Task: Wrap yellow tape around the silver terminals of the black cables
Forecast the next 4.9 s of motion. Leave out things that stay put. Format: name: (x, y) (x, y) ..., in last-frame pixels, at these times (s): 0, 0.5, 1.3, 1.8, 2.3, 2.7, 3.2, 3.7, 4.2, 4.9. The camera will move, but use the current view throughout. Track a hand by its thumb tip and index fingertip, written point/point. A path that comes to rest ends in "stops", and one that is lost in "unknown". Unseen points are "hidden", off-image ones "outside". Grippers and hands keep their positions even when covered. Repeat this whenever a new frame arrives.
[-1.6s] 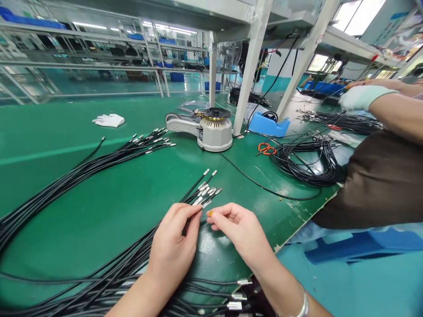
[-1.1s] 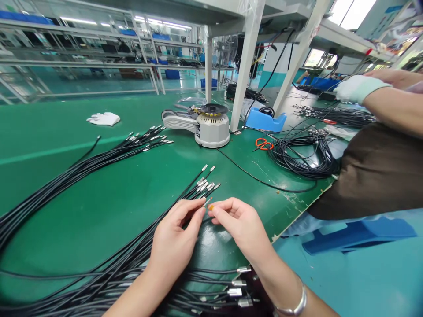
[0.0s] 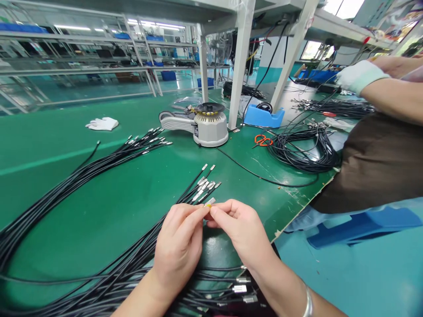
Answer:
black cable with silver terminal: (209, 203) (209, 202) (210, 205) (209, 203) (205, 222) (214, 214) (220, 218) (224, 222) (228, 223) (229, 224)
yellow tape piece: (209, 207) (208, 206) (206, 208) (205, 206) (203, 224) (212, 215) (219, 220) (223, 222) (227, 223) hidden
left hand: (198, 219)/(211, 212) (200, 216)/(209, 208) (202, 212)/(206, 216) (203, 210)/(204, 217) (203, 226)/(199, 242) (212, 220)/(213, 226) (211, 216)/(215, 223) (219, 230)/(222, 233) (226, 229)/(225, 236) (231, 226)/(228, 237)
right hand: (209, 208)/(210, 213) (208, 207)/(208, 214) (208, 209)/(209, 212) (207, 208)/(207, 212) (206, 224)/(203, 222) (215, 213)/(217, 213) (224, 217)/(226, 220) (228, 218)/(231, 224) (229, 220)/(233, 226) (230, 221)/(233, 227)

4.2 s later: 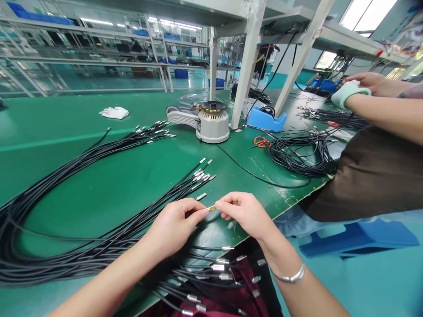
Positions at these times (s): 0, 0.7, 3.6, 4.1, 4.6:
right hand: (214, 205)/(218, 211) (215, 206)/(218, 212) (222, 112)/(219, 119) (213, 108)/(213, 112) (210, 116)/(210, 120)

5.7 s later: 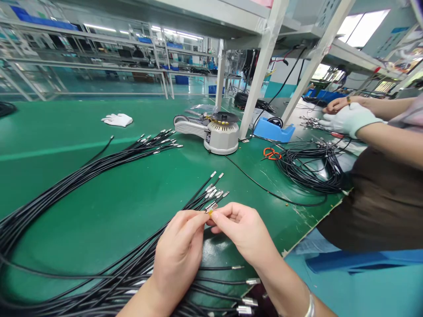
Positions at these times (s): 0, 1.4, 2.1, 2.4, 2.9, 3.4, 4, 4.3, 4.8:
black cable with silver terminal: (211, 209) (211, 208) (211, 209) (212, 212) (211, 237) (220, 226) (225, 228) (225, 229) (231, 232)
yellow tape piece: (210, 212) (209, 212) (208, 213) (210, 216) (209, 239) (220, 227) (224, 229) (226, 230) (230, 233)
left hand: (200, 224)/(212, 220) (203, 217)/(207, 221) (208, 215)/(205, 230) (209, 218)/(207, 235) (211, 239)/(202, 258) (222, 228)/(219, 240) (206, 235)/(208, 234) (191, 259)/(195, 260) (230, 239)/(227, 247)
right hand: (212, 212)/(212, 220) (212, 215)/(212, 221) (212, 215)/(210, 220) (213, 219)/(212, 223) (213, 237)/(207, 237) (222, 221)/(225, 227) (229, 225)/(231, 230) (231, 225)/(233, 231) (234, 230)/(237, 236)

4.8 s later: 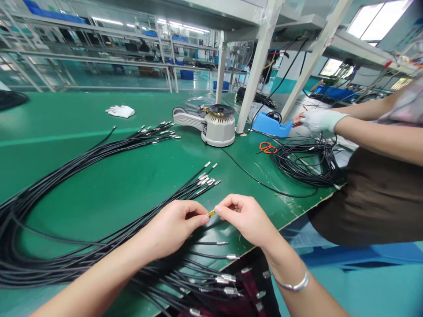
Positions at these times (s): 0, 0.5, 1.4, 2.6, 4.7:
black cable with silver terminal: (213, 212) (213, 213) (217, 214) (216, 230) hidden
right hand: (215, 209)/(218, 216) (216, 209)/(219, 217) (220, 212)/(218, 216) (221, 232)/(217, 223) (212, 182)/(208, 183)

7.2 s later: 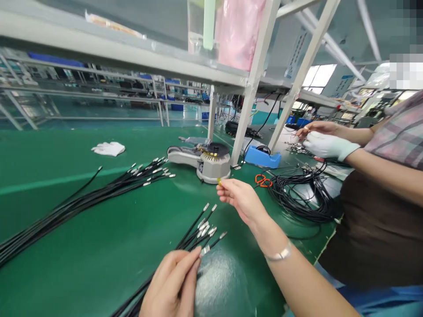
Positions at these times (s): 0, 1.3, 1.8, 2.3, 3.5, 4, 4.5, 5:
black cable with silver terminal: (204, 251) (211, 256) (213, 256) (211, 254) (215, 263) (221, 275) (227, 284) (226, 284)
yellow tape piece: (219, 181) (210, 261) (212, 260) (209, 259) (210, 268) (218, 281) (226, 286) (226, 284)
left hand: (198, 265)/(203, 251) (196, 278)/(212, 270) (196, 278)/(213, 265) (202, 266)/(206, 263) (211, 275)/(209, 299) (217, 284)/(211, 305) (227, 287)/(229, 306) (211, 303)/(211, 307)
right hand: (221, 181)/(220, 187) (210, 265)/(210, 274) (210, 265)/(211, 275) (210, 268)/(211, 271) (214, 272)/(214, 277) (224, 280)/(220, 270) (230, 284)/(231, 289) (233, 280)/(233, 286)

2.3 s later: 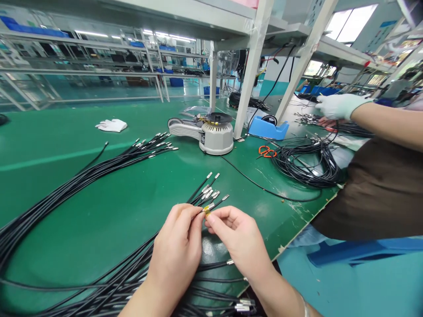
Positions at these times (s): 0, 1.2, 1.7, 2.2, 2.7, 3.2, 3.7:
black cable with silver terminal: (209, 208) (211, 214) (217, 222) (223, 229) (223, 230) (229, 238) (236, 264)
yellow tape piece: (207, 211) (207, 217) (214, 226) (222, 230) (222, 230) hidden hidden
left hand: (201, 217)/(205, 215) (208, 221)/(207, 239) (213, 228)/(209, 243) (222, 231)/(224, 245) (209, 242)/(210, 246) (228, 240)/(228, 255) (230, 228)/(230, 236)
right hand: (208, 217)/(209, 221) (211, 220)/(212, 224) (219, 225)/(216, 218) (225, 229)/(226, 232) (228, 227)/(229, 232) (234, 235)/(236, 241) (246, 262)/(247, 271)

